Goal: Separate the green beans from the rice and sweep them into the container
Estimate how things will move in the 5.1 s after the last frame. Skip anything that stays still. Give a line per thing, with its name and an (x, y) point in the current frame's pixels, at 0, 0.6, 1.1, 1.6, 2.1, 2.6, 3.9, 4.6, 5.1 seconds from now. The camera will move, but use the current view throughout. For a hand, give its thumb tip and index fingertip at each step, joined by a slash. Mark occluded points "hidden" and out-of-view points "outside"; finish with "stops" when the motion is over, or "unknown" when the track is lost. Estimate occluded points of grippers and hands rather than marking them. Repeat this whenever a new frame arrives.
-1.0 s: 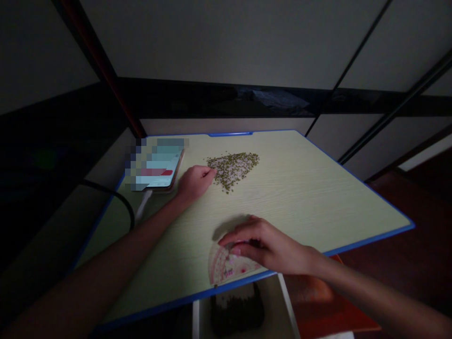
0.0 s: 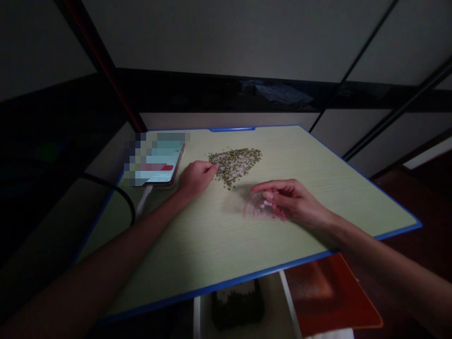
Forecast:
clear pink plastic protractor: (263, 206) (275, 143) (299, 126) (279, 144) (304, 129) (280, 143) (273, 151) (279, 142) (277, 146)
right hand: (261, 196)/(250, 193) (275, 143)/(277, 136) (300, 129)/(303, 128) (279, 144)/(282, 141) (307, 133)/(312, 131) (276, 147)/(282, 144) (272, 153)/(276, 150) (278, 146)/(281, 144) (276, 149)/(281, 146)

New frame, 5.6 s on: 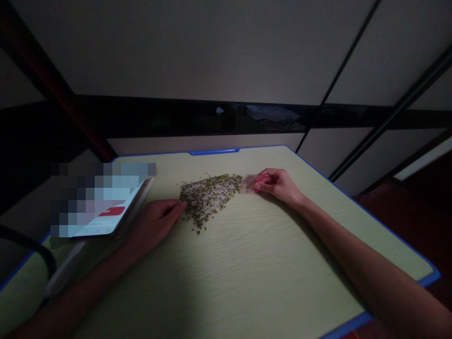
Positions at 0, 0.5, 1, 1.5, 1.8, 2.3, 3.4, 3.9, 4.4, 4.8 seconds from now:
clear pink plastic protractor: (256, 184) (254, 182) (249, 186) (260, 176) (250, 186) (244, 191) (240, 195) (240, 194) (237, 199) (237, 202)
right hand: (254, 187)/(259, 183) (251, 187)/(256, 183) (251, 188)/(253, 180) (258, 180)/(262, 174) (251, 191)/(249, 183) (247, 195)/(241, 185) (242, 198)/(235, 190) (240, 199)/(233, 191) (240, 203)/(233, 195) (239, 206)/(232, 198)

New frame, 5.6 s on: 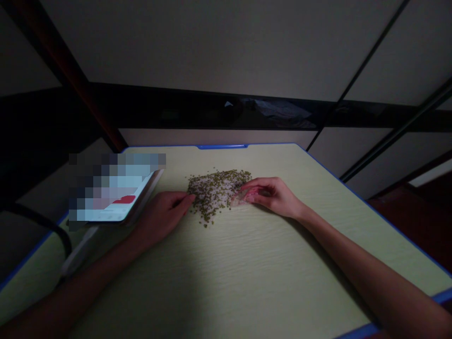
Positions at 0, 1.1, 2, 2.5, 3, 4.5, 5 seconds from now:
clear pink plastic protractor: (244, 196) (233, 205) (229, 215) (221, 215) (229, 220) (226, 215) (218, 221)
right hand: (247, 199)/(240, 192) (236, 208)/(229, 200) (234, 215)/(224, 210) (227, 215)/(217, 212) (235, 219)/(226, 218) (233, 215)/(221, 211) (223, 220)/(216, 222)

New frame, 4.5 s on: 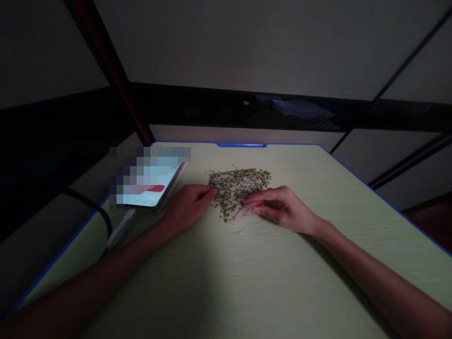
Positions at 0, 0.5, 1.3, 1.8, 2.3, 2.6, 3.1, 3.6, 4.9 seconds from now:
clear pink plastic protractor: (246, 210) (239, 215) (276, 248) (284, 231) (276, 204) (287, 234) (318, 283) (309, 292) (322, 244)
small batch of white rice grains: (241, 230) (241, 230) (266, 253) (292, 254) (292, 254) (295, 257) (316, 300) hidden (349, 306)
right hand: (253, 211)/(241, 206) (244, 215)/(237, 216) (275, 237)/(275, 252) (288, 223)/(281, 230) (285, 205)/(273, 207) (302, 234)/(285, 234) (344, 289)/(313, 286) (328, 285)/(304, 293) (334, 247)/(333, 235)

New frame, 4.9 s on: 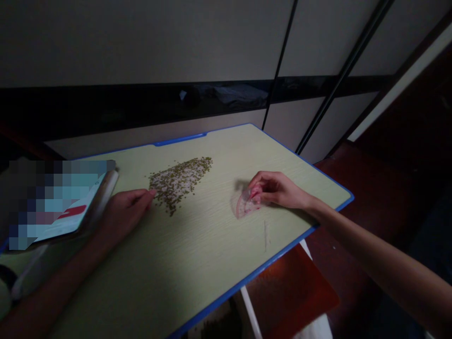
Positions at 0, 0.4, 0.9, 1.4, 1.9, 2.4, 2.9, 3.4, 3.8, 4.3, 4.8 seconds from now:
clear pink plastic protractor: (247, 202) (262, 231) (274, 240) (277, 239) (272, 226) (279, 237) (282, 242) (269, 215) (278, 234) (281, 236) (284, 240)
small batch of white rice grains: (266, 235) (266, 243) (276, 253) (280, 253) (283, 251) (282, 249) hidden hidden hidden hidden hidden
right hand: (254, 201)/(253, 193) (266, 224)/(270, 216) (277, 234)/(282, 226) (281, 235)/(284, 225) (280, 225)/(279, 214) (283, 231)/(281, 222) (285, 237)/(282, 229) (279, 215)/(277, 205) (284, 228)/(283, 220) (285, 230)/(282, 222) (287, 234)/(282, 226)

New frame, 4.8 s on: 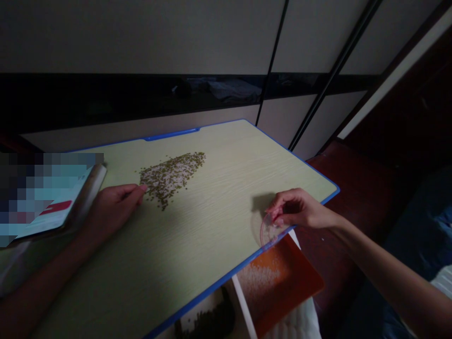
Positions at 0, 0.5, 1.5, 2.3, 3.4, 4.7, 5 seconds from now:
clear pink plastic protractor: (273, 232) (246, 186) (214, 145) (213, 155) (223, 167) stops
right hand: (275, 225)/(271, 218) (248, 185)/(247, 178) (217, 142)/(217, 138) (214, 150)/(219, 147) (220, 164)/(229, 158) (218, 169)/(224, 162) (218, 167)/(225, 160)

